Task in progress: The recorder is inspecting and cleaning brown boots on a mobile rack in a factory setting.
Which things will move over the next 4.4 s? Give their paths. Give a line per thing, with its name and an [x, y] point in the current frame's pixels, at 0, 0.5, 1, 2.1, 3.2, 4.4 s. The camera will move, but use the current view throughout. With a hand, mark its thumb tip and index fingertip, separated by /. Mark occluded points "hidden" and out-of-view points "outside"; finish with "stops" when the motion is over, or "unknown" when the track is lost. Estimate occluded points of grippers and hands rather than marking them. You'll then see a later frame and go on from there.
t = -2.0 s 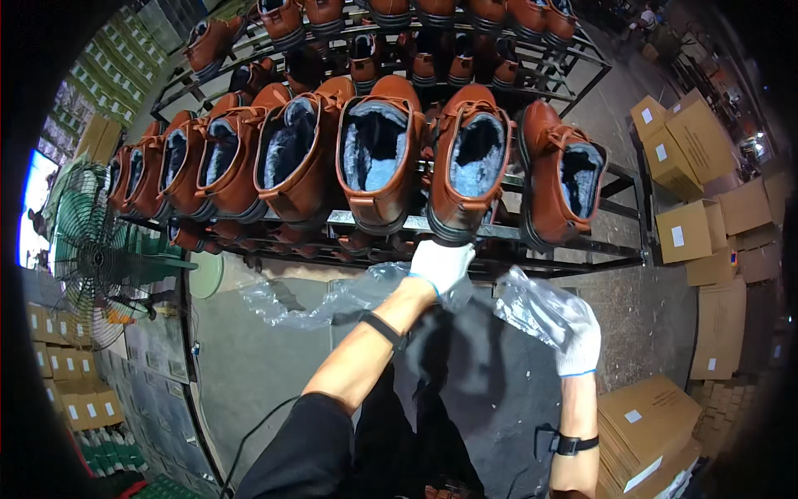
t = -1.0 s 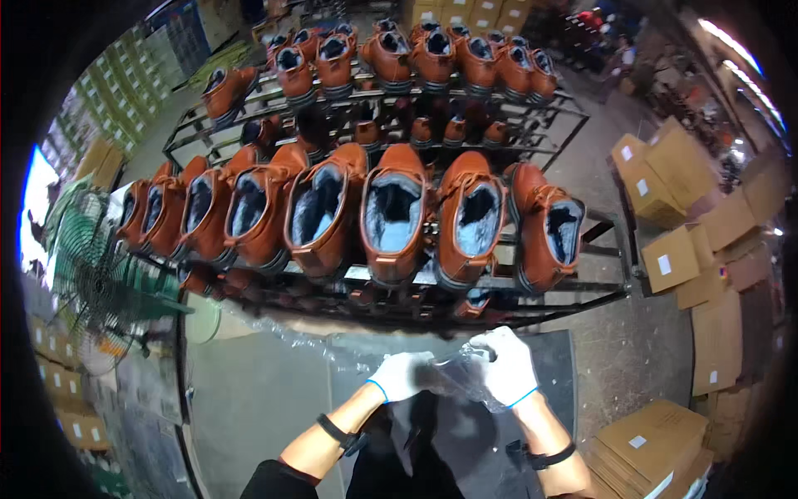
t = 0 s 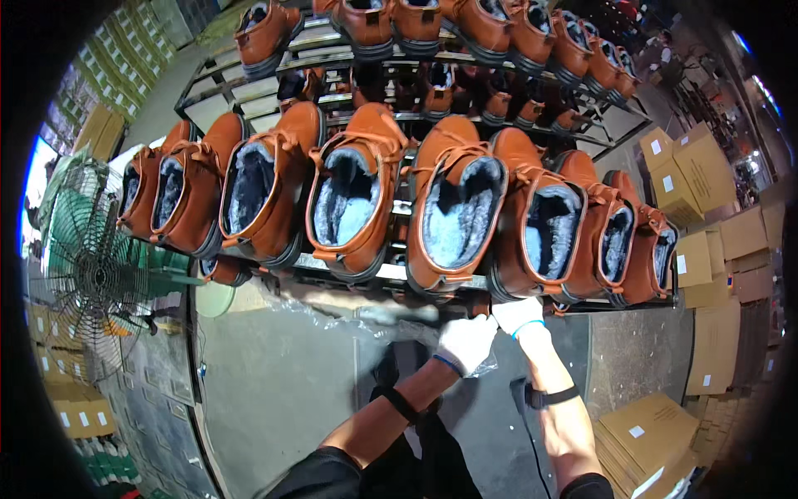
long clear plastic bag strip: [374, 324] [354, 352] [347, 310] [252, 313] [270, 302] [212, 294]
left hand: [492, 332]/[486, 327] [421, 359]/[422, 352] [446, 333]/[445, 326] [347, 296]/[343, 291] [361, 297]/[357, 297] [279, 315]/[279, 309]
right hand: [500, 316]/[505, 317] [512, 379]/[509, 368] [474, 291]/[478, 295] [454, 345]/[453, 334] [340, 267]/[345, 265] [296, 276]/[299, 281]

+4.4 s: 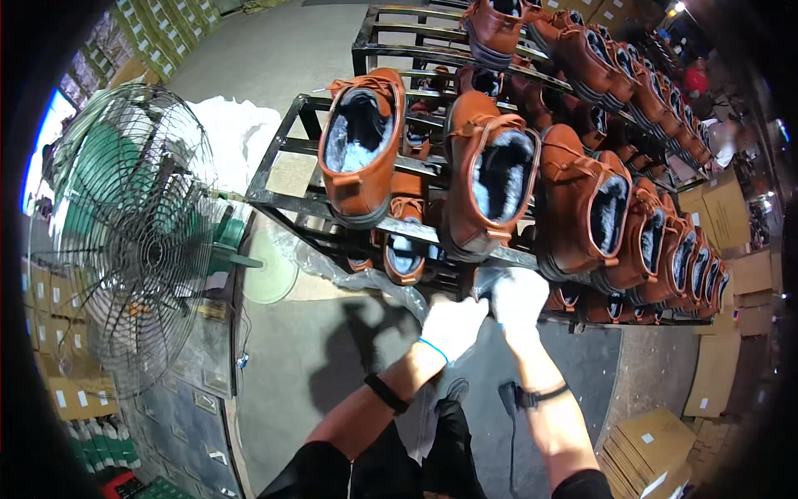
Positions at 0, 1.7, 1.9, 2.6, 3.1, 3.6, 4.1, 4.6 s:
long clear plastic bag strip: [380, 287] [277, 253] [272, 252] [297, 269] [287, 261] [297, 253] [309, 268] [314, 268]
clear plastic bag: hidden hidden hidden [407, 303] [354, 271] hidden hidden hidden
left hand: [480, 315]/[476, 309] [393, 302]/[395, 300] [406, 266]/[403, 254] [362, 281]/[363, 276] [355, 304]/[356, 300] [357, 305]/[360, 294] [396, 283]/[395, 279] [392, 309]/[390, 311]
right hand: [507, 279]/[506, 283] [403, 269]/[408, 266] [409, 267]/[415, 249] [432, 299]/[431, 298] [351, 269]/[357, 264] [371, 296]/[365, 280] [439, 292]/[440, 286] [379, 273]/[395, 274]

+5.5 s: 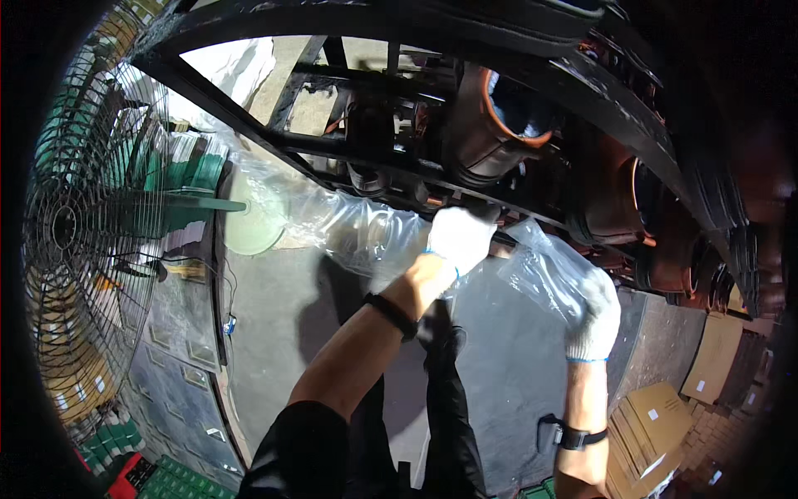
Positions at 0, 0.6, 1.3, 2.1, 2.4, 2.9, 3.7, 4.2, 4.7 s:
long clear plastic bag strip: [349, 227] [330, 228] [386, 318] [426, 273] [457, 263] [479, 294] [491, 271] [514, 296] [516, 268]
left hand: [490, 242]/[480, 235] [491, 257]/[489, 250] [511, 337]/[504, 334] [523, 289]/[523, 278] [555, 272]/[557, 262] [577, 261]/[577, 246] [575, 280]/[577, 272] [579, 310]/[577, 302] [595, 299]/[594, 294]
right hand: [585, 283]/[580, 276] [508, 235]/[515, 227] [594, 351]/[592, 347] [542, 260]/[542, 258] [560, 284]/[576, 247] [644, 323]/[644, 310] [585, 263]/[584, 254] [626, 331]/[622, 329] [617, 278]/[619, 286]

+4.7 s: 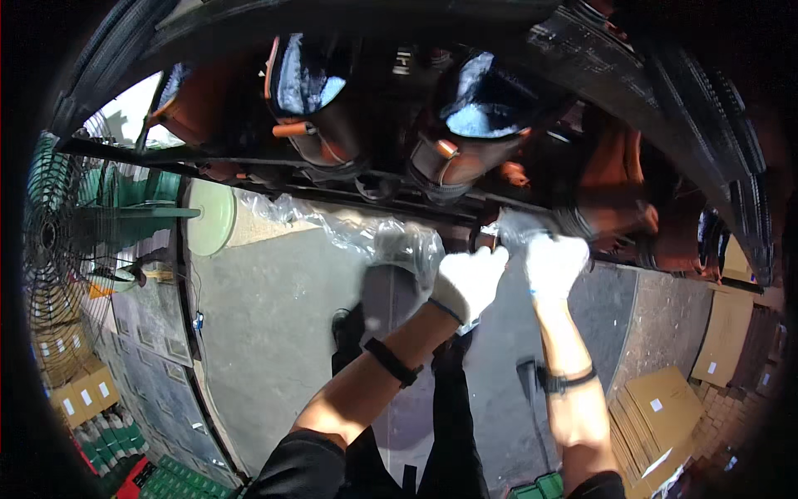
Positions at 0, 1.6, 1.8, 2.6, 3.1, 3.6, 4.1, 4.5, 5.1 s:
long clear plastic bag strip: [374, 237] [405, 297] [431, 272] [443, 260] [457, 287] [475, 270] [484, 269] [497, 268] [531, 291]
left hand: [498, 270]/[494, 264] [515, 300]/[512, 294] [555, 240]/[546, 237] [564, 265]/[561, 262] [551, 288]/[549, 284] [590, 292]/[587, 291] [595, 293]/[591, 294] [590, 280]/[588, 279] [607, 267]/[603, 265]
right hand: [533, 242]/[540, 252] [589, 334]/[587, 326] [640, 323]/[639, 312] [572, 250]/[571, 239] [626, 315]/[623, 303] [623, 271]/[619, 266] [600, 254]/[597, 239] [579, 246]/[579, 238] [677, 326]/[676, 315]

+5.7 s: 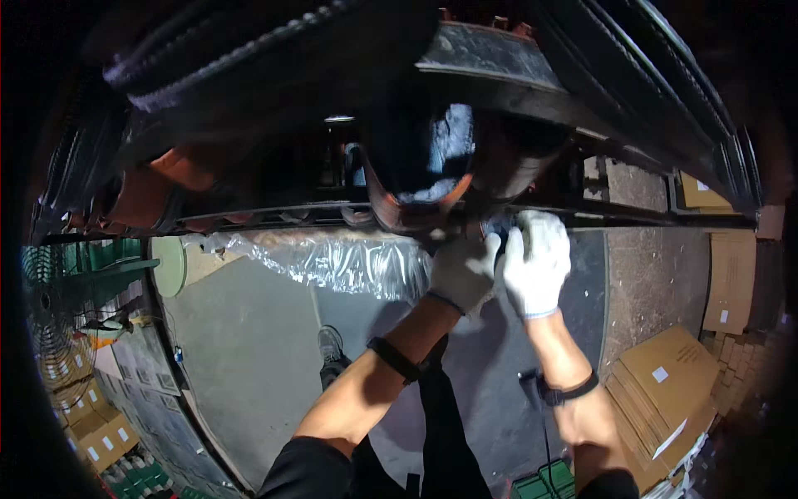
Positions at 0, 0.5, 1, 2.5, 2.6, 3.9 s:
long clear plastic bag strip: [343, 264] [370, 267] [403, 268] [208, 395] [199, 406] [67, 261]
wheeled metal rack of brown boots: [337, 162] [337, 162] [337, 162] [337, 162] [337, 162] [96, 267]
left hand: [496, 255]/[496, 246] [495, 276]/[509, 257] [565, 224]/[551, 213] [189, 428]/[190, 429] [178, 434]/[181, 435] [68, 225]/[72, 220]
right hand: [499, 237]/[513, 222] [518, 273]/[522, 249] [632, 273]/[633, 253] [96, 307]/[97, 273] [74, 273]/[77, 251] [166, 473]/[198, 476]

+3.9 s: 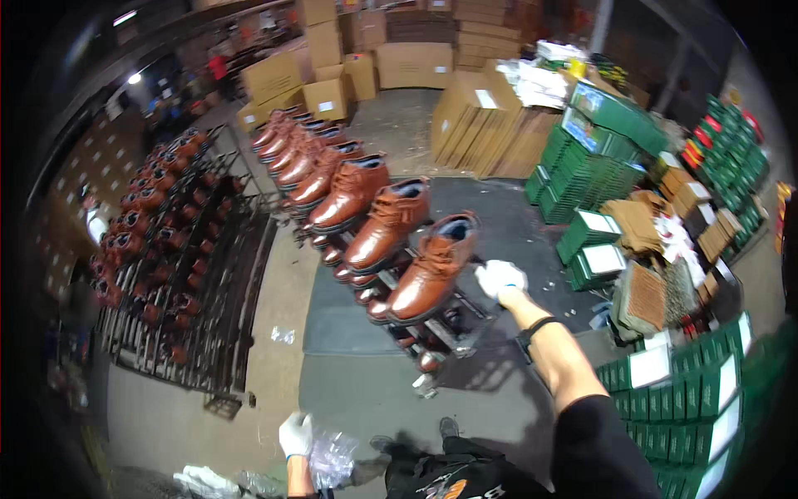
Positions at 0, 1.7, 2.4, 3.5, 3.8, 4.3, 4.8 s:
long clear plastic bag strip: [332, 458] [281, 291] [194, 263] [141, 321] [142, 270] [146, 261] [145, 296]
wheeled metal rack of brown boots: [380, 274] [438, 198] hidden hidden hidden hidden hidden
brown fur-lined boot: [256, 210] [256, 210] [256, 210] [106, 288] [121, 290] stops
left hand: [309, 416]/[307, 419] [390, 184]/[391, 187] [188, 252]/[189, 256] [131, 286]/[129, 289] [145, 269]/[144, 272] [141, 253]/[140, 253] [144, 251]/[145, 254]
right hand: [480, 269]/[490, 273] [431, 162]/[442, 156] [194, 235]/[192, 236] [123, 285]/[123, 285] [131, 256]/[129, 255] [127, 220]/[127, 220] [124, 237]/[124, 239]

